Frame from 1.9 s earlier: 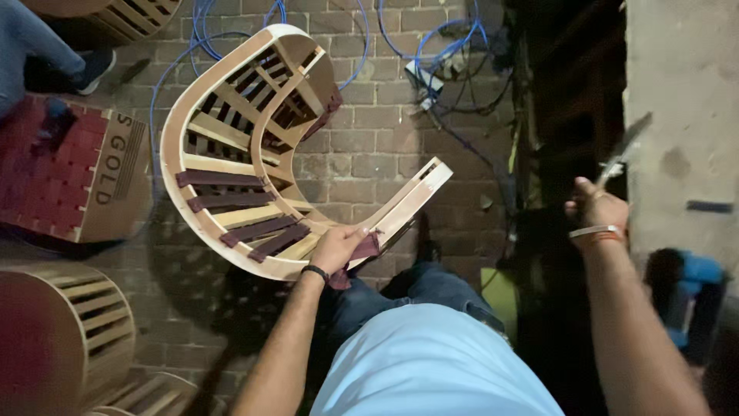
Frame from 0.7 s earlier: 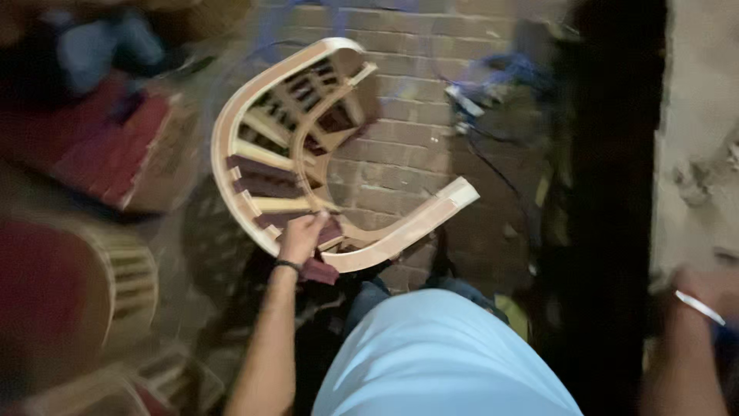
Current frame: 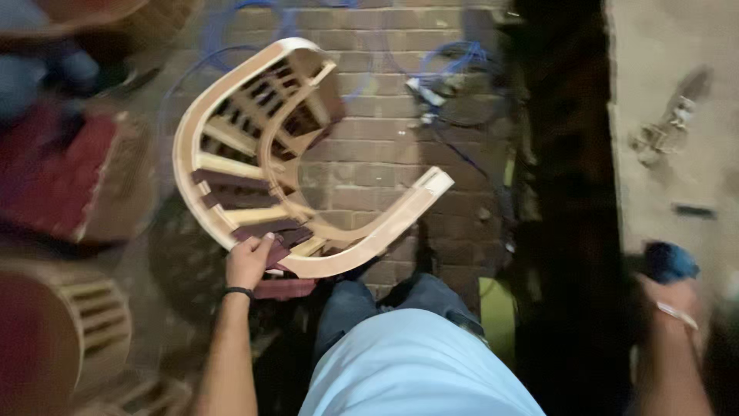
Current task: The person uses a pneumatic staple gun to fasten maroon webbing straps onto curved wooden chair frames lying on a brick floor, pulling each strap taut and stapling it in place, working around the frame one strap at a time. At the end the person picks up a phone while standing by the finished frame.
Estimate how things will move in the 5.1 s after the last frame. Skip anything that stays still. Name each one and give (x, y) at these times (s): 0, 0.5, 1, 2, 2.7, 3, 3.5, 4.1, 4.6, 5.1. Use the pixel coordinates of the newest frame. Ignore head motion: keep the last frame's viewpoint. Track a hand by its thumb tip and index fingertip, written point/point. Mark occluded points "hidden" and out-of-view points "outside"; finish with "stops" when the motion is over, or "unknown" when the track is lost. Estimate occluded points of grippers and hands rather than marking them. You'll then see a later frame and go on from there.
blue pneumatic staple gun: (670, 266) (492, 226) (411, 203) (290, 154) (309, 147) (313, 156) (303, 157) (274, 160) (292, 161) (263, 160)
maroon webbing strap: (273, 257) (50, 221) (127, 184) (234, 133) (223, 138) (226, 143) (206, 128) (243, 151) (217, 144) (232, 161)
left hand: (269, 235)/(261, 256) (20, 174)/(13, 197) unknown
right hand: (633, 273)/(669, 278) (474, 248)/(492, 253) (400, 222)/(412, 209) (277, 160)/(283, 162) (287, 152)/(292, 151) (299, 162)/(308, 155) (288, 154)/(299, 158) (260, 162)/(266, 165) (277, 157)/(281, 162) (246, 160)/(252, 161)

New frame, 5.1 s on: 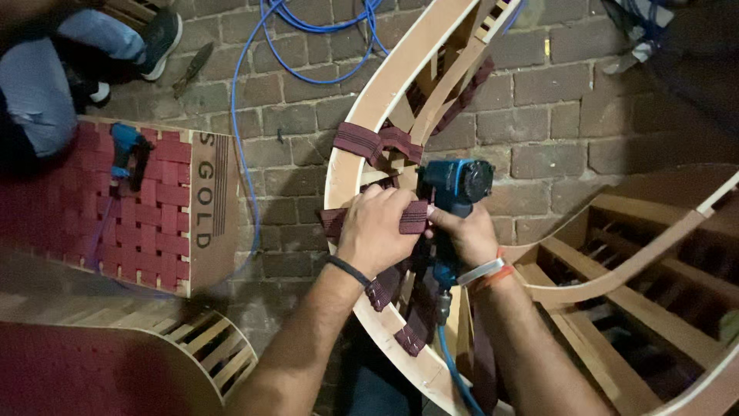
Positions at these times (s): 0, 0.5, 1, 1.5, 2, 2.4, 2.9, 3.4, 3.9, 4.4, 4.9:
blue pneumatic staple gun: (453, 202) (459, 189) (433, 196) (463, 181) (470, 193) (473, 201) (467, 185) (471, 185) (465, 208) (430, 216) (429, 214)
maroon webbing strap: (406, 217) (416, 229) (369, 208) (406, 209) (403, 206) (359, 208) (354, 214) (357, 212) (331, 217) (331, 229) (330, 234)
left hand: (430, 221)/(412, 207) (410, 234)/(412, 225) (346, 181)/(347, 173) (416, 232)/(403, 186) (385, 200)/(383, 187) (291, 197)/(287, 190) (438, 225)/(433, 205) (451, 221)/(441, 206) (399, 183)/(393, 186) (393, 188)/(393, 190) (387, 185)/(392, 193)
right hand: (426, 209)/(430, 204) (444, 226)/(434, 198) (411, 241)/(409, 192) (441, 213)/(445, 181) (454, 231)/(450, 190) (461, 230)/(460, 210) (452, 215)/(455, 189) (460, 213)/(468, 174) (474, 225)/(469, 198) (439, 231)/(428, 209) (437, 231)/(432, 209)

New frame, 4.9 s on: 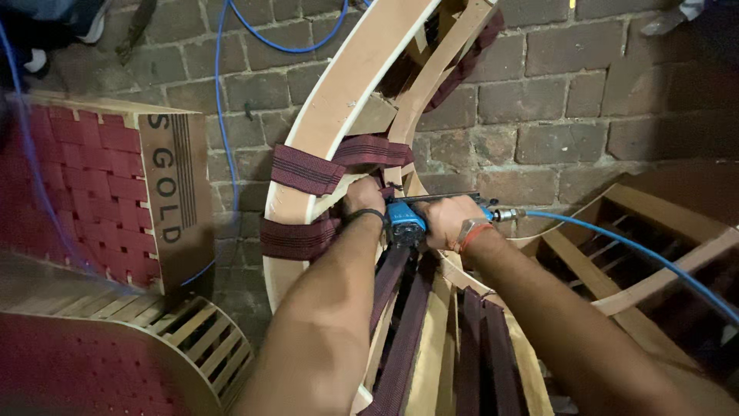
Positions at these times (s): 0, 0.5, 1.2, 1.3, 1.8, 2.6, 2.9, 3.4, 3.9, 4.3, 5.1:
curved wooden chair frame: (439, 263) (439, 263) (439, 263) (439, 263) (439, 263) (435, 262) (432, 256) (434, 256) (440, 257) (441, 254) (447, 245)
blue pneumatic staple gun: (416, 220) (416, 217) (415, 209) (416, 208) (423, 212) (424, 219) (421, 218) (419, 210) (441, 219) (477, 216) outside
maroon webbing strap: (303, 238) (302, 240) (302, 242) (304, 242) (305, 242) (295, 248) (295, 250) (296, 250) (297, 244) (299, 232) (339, 206)
left hand: (369, 178)/(376, 187) (371, 179)/(378, 187) (367, 171)/(377, 184) (366, 170)/(376, 184) (366, 172)/(369, 182) (357, 238)/(353, 235) (363, 240)/(356, 239) (375, 242)/(360, 239) (362, 234)/(357, 235) (356, 229)/(355, 229) unknown
right hand: (425, 241)/(420, 213) (426, 238)/(420, 211) (429, 227)/(430, 210) (427, 225)/(424, 204) (433, 232)/(426, 205) (437, 239)/(429, 209) (436, 240)/(428, 209) (436, 229)/(438, 209) (453, 238)/(462, 227) (467, 245)/(474, 239) outside

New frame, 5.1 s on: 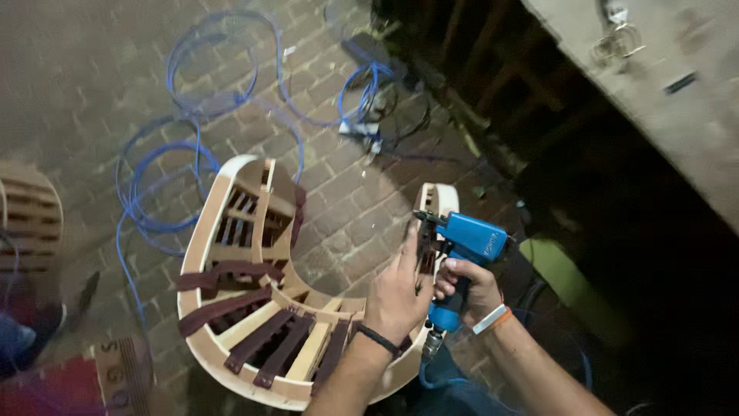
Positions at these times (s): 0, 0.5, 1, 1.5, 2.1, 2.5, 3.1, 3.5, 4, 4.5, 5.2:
curved wooden chair frame: (283, 303) (283, 303) (283, 303) (283, 303) (283, 303) (283, 303) (283, 303) (306, 303) (284, 305) stops
blue pneumatic staple gun: (462, 254) (609, 258) (599, 147) (546, 133) (501, 131) (432, 155) (329, 234) (316, 273) (297, 286) stops
strip of staples: (680, 83) (680, 83) (696, 77) (594, 89) hidden hidden hidden hidden hidden hidden hidden
left hand: (426, 278)/(408, 227) (528, 318)/(512, 297) (578, 204)/(561, 189) (532, 184)/(518, 173) (502, 193)/(485, 179) (419, 235)/(415, 223) (296, 264)/(329, 269) (211, 289)/(184, 279) (214, 297)/(192, 270) stops
right hand: (450, 261)/(450, 271) (612, 254)/(600, 259) (666, 101)/(683, 84) (618, 94)/(608, 72) (542, 106)/(535, 86) (441, 129)/(439, 154) (335, 250)/(331, 255) (327, 268)/(310, 266) (306, 288)/(292, 281) (309, 287)/(295, 280) (304, 283)/(306, 275)

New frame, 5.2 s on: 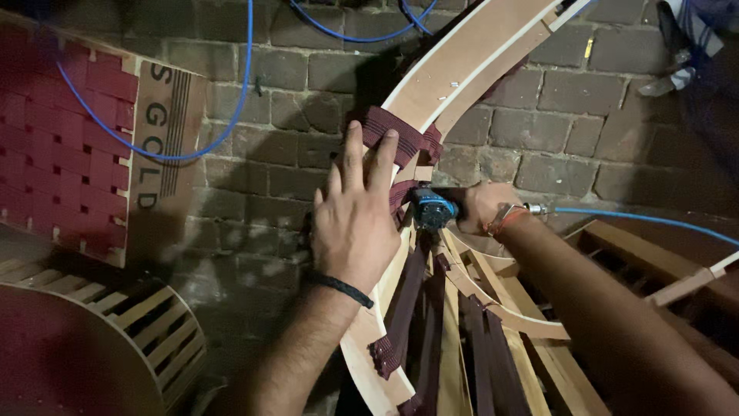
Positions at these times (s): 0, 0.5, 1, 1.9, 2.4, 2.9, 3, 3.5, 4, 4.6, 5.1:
blue pneumatic staple gun: (441, 209) (495, 226) (515, 173) (525, 193) (532, 187) (512, 204) (516, 206) (510, 207) (492, 183) (455, 180) (449, 172)
maroon webbing strap: (402, 135) (402, 135) (424, 179) (393, 160) (452, 201) (382, 150) (390, 154) (342, 144) (322, 153) (330, 161) (329, 165)
left hand: (378, 209)/(385, 130) (394, 172)/(400, 100) (406, 209)/(416, 194) (314, 108)/(308, 100) (435, 210)/(449, 184) (324, 142)/(338, 74) (324, 158)/(339, 72) (420, 161)/(412, 144) (407, 153)/(403, 152) (403, 144)/(402, 148) (402, 142)/(402, 145)
right hand: (463, 225)/(466, 210) (483, 251)/(495, 243) (466, 227)/(477, 179) (517, 256)/(513, 223) (510, 249)/(506, 201) (488, 243)/(494, 207) (494, 244)/(500, 211) (511, 247)/(513, 227) (495, 216)/(500, 181) (474, 200)/(454, 164) (464, 193)/(451, 160)

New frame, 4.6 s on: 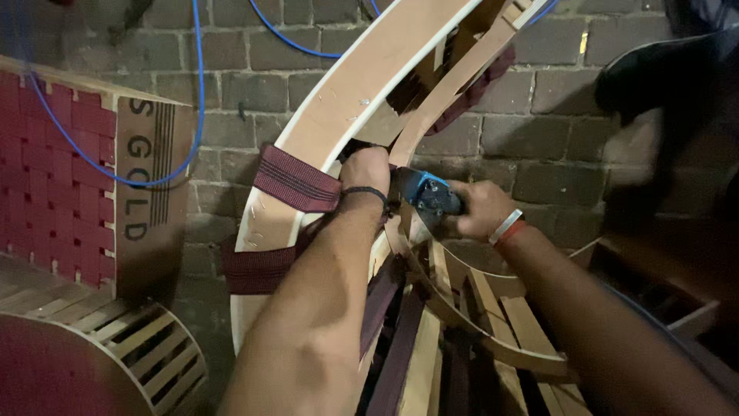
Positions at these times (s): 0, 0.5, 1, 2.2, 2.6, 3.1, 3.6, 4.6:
curved wooden chair frame: (406, 260) (406, 260) (406, 260) (363, 255) (371, 255) (374, 255) (379, 262) (425, 314)
blue pneumatic staple gun: (431, 194) (425, 185) (421, 179) (424, 182) (426, 185) (426, 183) (427, 182) (444, 407)
maroon webbing strap: (300, 181) (300, 185) (303, 180) (273, 174) (254, 171) (244, 173) (224, 177) (249, 408)
left hand: (377, 158)/(377, 162) (376, 156)/(378, 159) (380, 172)/(379, 172) (342, 175)/(327, 80) (345, 170)/(328, 79) (348, 172)/(332, 79) (350, 173)/(334, 81) (348, 180)/(335, 101)
right hand: (454, 216)/(430, 177) (443, 209)/(427, 172) (441, 203)/(431, 174) (447, 199)/(445, 180) (444, 203)/(438, 175) (441, 198)/(444, 177) (440, 197)/(443, 176) outside/(455, 384)

